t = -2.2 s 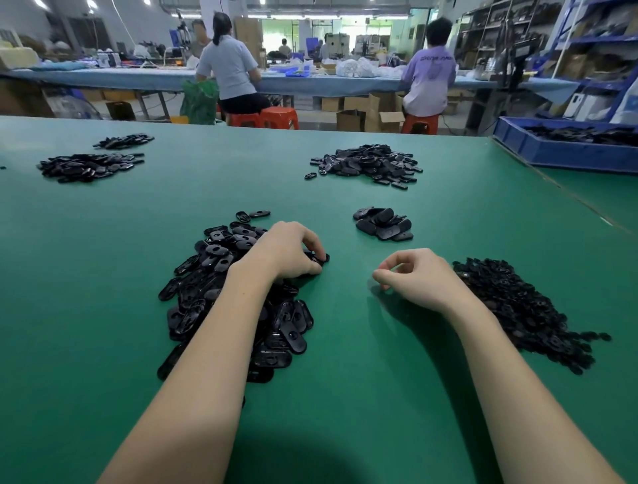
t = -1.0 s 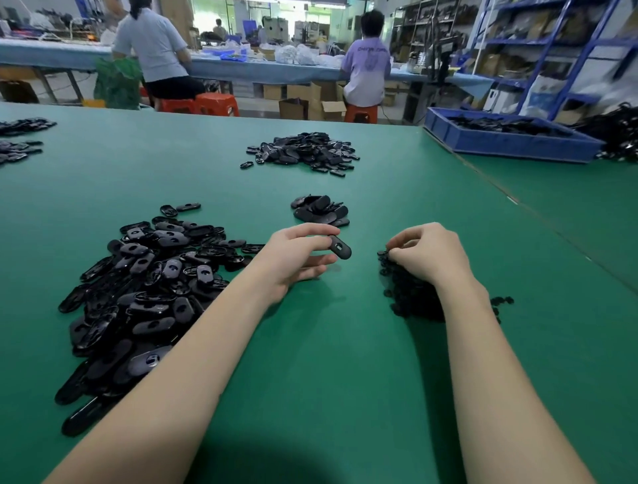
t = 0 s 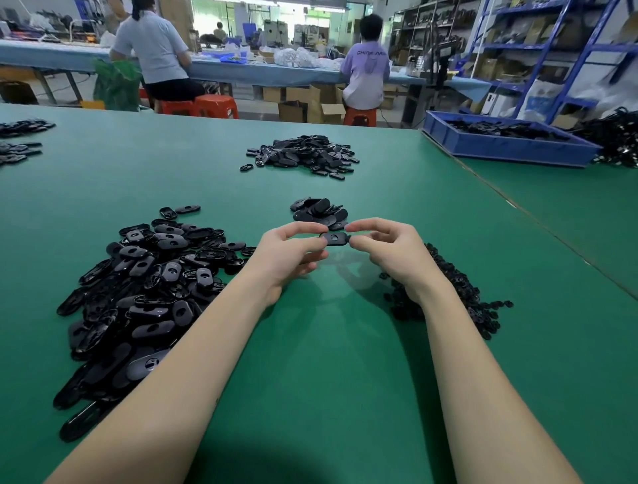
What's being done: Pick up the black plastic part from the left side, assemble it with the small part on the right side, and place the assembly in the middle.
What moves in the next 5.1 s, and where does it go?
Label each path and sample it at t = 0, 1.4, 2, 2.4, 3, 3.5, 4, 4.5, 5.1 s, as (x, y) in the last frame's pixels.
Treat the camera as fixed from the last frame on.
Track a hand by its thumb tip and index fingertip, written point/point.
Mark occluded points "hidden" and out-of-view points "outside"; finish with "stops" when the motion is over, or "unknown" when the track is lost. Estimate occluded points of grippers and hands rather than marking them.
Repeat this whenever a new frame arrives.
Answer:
black oval plastic part: (335, 239) (338, 240) (334, 250) (328, 247) (327, 246) (327, 245) (333, 194) hidden hidden
left hand: (327, 241)/(327, 230) (336, 251)/(337, 235) (330, 256)/(330, 246) (330, 255)/(327, 246) (327, 253)/(323, 244) (324, 251)/(325, 242) (334, 191)/(329, 186) (346, 214)/(339, 202) (294, 232)/(294, 231)
right hand: (353, 241)/(345, 233) (342, 241)/(347, 235) (334, 251)/(342, 250) (335, 254)/(339, 254) (330, 252)/(341, 252) (336, 241)/(341, 241) (335, 244)/(335, 255) (338, 248)/(339, 258) (323, 252)/(336, 256)

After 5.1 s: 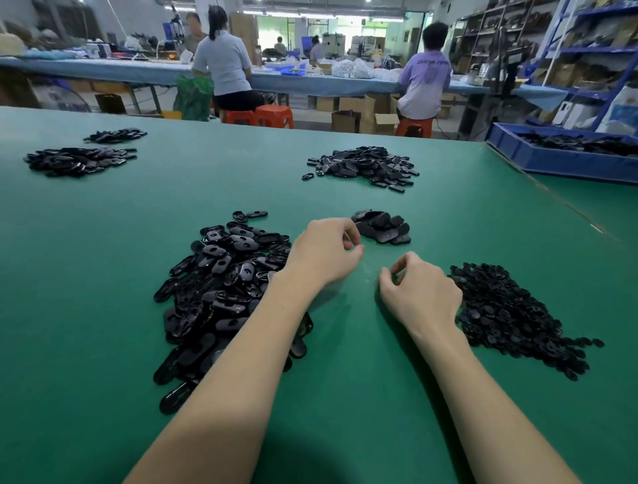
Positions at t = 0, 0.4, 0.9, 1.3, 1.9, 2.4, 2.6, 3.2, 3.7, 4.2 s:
black oval plastic part: hidden hidden hidden (364, 244) (419, 276) (407, 271) (402, 266) (402, 269) (392, 263) (387, 263)
small black round insert: hidden hidden hidden hidden hidden hidden hidden (455, 273) (405, 262) hidden
left hand: (360, 244)/(360, 243) (272, 247)/(286, 244) (280, 255)/(288, 255) (363, 248)/(358, 238) (416, 281)/(411, 274) (397, 276)/(399, 268) (393, 271)/(394, 265) (392, 273)/(393, 267) (376, 272)/(386, 261) (375, 270)/(389, 260)
right hand: (385, 265)/(398, 271) (354, 266)/(364, 273) (347, 268)/(357, 275) (360, 262)/(371, 265) (451, 285)/(447, 286) (449, 293)/(445, 290) (444, 290)/(444, 287) (459, 270)/(457, 274) (406, 265)/(407, 263) (395, 263)/(395, 264)

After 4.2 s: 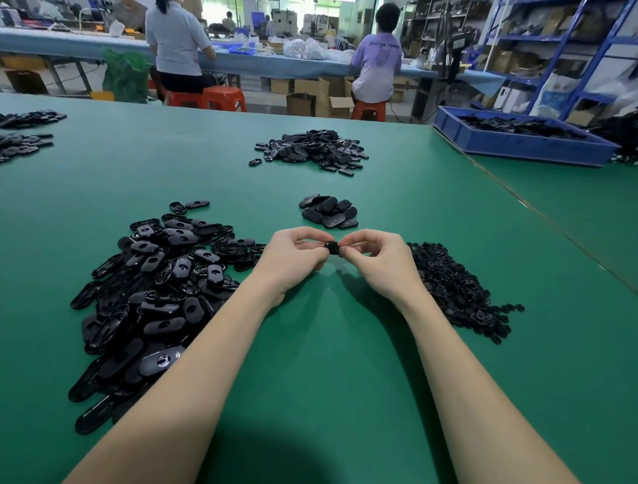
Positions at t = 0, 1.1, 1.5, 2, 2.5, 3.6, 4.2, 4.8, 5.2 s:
black oval plastic part: (332, 247) (321, 245) (323, 251) (325, 244) (351, 212) hidden hidden hidden hidden
black oval plastic part: hidden hidden hidden hidden hidden hidden (296, 236) (351, 252) (353, 253)
left hand: (321, 256)/(333, 244) (322, 253)/(325, 243) (325, 256)/(327, 249) (328, 249)/(330, 239) (356, 217)/(350, 206) (278, 243)/(285, 229) (293, 222)/(298, 226) (341, 253)/(338, 244) (342, 257)/(346, 244)
right hand: (340, 247)/(340, 248) (329, 249)/(332, 245) (329, 253)/(335, 251) (332, 248)/(339, 246) (372, 222)/(369, 223) (341, 252)/(346, 256) (346, 245)/(349, 252) (402, 262)/(398, 266) (398, 258)/(391, 251)

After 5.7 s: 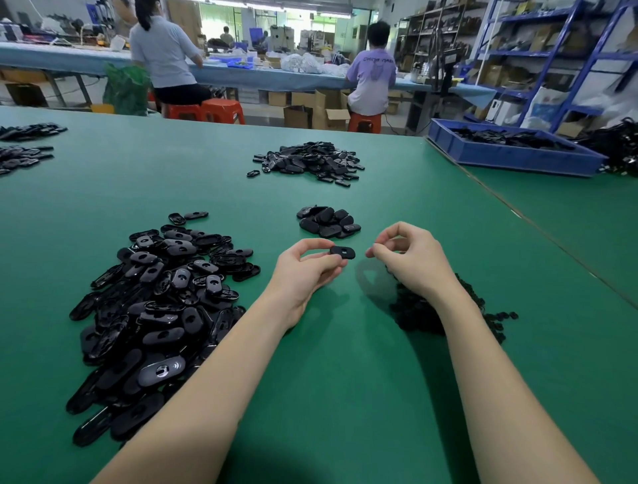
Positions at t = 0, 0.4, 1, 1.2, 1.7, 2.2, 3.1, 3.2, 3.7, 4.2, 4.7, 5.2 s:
black oval plastic part: (342, 252) (340, 248) (345, 245) (347, 245) (342, 248) (340, 253) (343, 251) (342, 254) (344, 255) (339, 253) (320, 222) (308, 226)
small black round insert: (370, 251) (355, 250) hidden hidden hidden hidden hidden hidden hidden hidden hidden hidden
left hand: (340, 262)/(333, 247) (341, 260)/(332, 244) (344, 253)/(339, 239) (346, 254)/(341, 239) (340, 260)/(339, 244) (342, 260)/(336, 250) (345, 261)/(348, 251) (345, 263)/(348, 255) (347, 265)/(349, 257) (330, 264)/(334, 249) (329, 223)/(325, 216) (308, 238)/(307, 221)
right hand: (374, 247)/(376, 247) (359, 248)/(354, 245) (357, 244)/(358, 244) (355, 244)/(357, 244) (346, 247)/(354, 246) (348, 259)/(354, 255) (348, 256)/(358, 256) (347, 259)/(358, 258) (347, 261)/(361, 259) (349, 250)/(355, 247) (354, 248)/(358, 248) (333, 257)/(340, 260)

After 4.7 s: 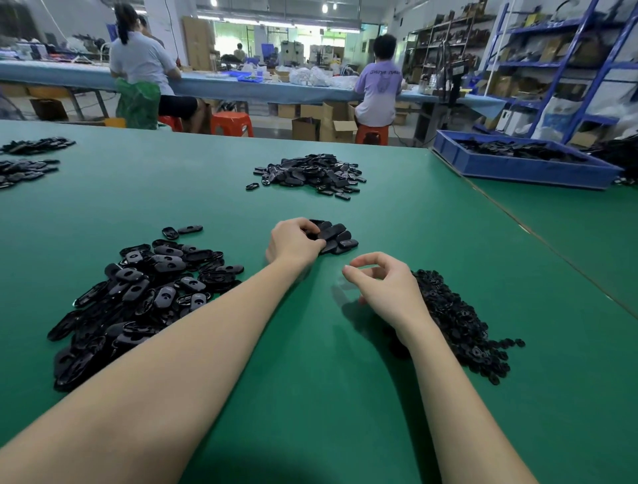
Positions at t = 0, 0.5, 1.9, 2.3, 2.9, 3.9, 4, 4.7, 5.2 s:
black oval plastic part: (315, 237) (301, 242) stops
black oval plastic part: hidden hidden (278, 249) (330, 281) (333, 287) (329, 281) (330, 280) (325, 270) (324, 269)
small black round insert: hidden hidden hidden hidden (381, 284) (360, 261) (354, 259) hidden hidden
left hand: (324, 238)/(320, 231) (299, 256)/(298, 238) (273, 250)/(272, 248) (324, 281)/(328, 277) (324, 295)/(333, 282) (324, 287)/(329, 275) (322, 285)/(329, 274) (329, 281)/(328, 260) (327, 279)/(327, 259)
right hand: (346, 267)/(351, 267) (325, 276)/(332, 279) (304, 280)/(313, 285) (376, 276)/(374, 277) (383, 275)/(382, 280) (364, 254)/(361, 263) (358, 253)/(354, 257) (335, 272)/(340, 270) (329, 268)/(332, 267)

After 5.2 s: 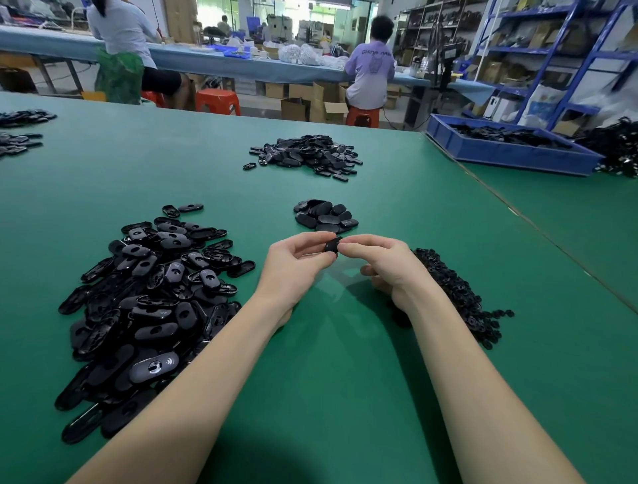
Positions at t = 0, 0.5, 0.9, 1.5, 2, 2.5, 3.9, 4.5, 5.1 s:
black oval plastic part: (332, 245) (334, 246) (326, 246) (326, 252) (331, 247) (329, 195) (327, 203) stops
black oval plastic part: hidden hidden hidden hidden hidden hidden hidden (231, 251) (284, 224)
left hand: (335, 255)/(334, 236) (330, 256)/(335, 244) (324, 256)/(329, 245) (327, 259)/(329, 250) (326, 258)/(325, 244) (330, 196)/(322, 193) (217, 243)/(232, 236) (222, 250)/(232, 241) (287, 229)/(284, 224)
right hand: (336, 244)/(339, 243) (333, 254)/(345, 248) (333, 251)/(342, 251) (331, 259)/(343, 257) (339, 247)/(343, 242) (340, 240)/(347, 252) (315, 253)/(320, 262) (316, 257)/(320, 267) (319, 253)/(323, 261)

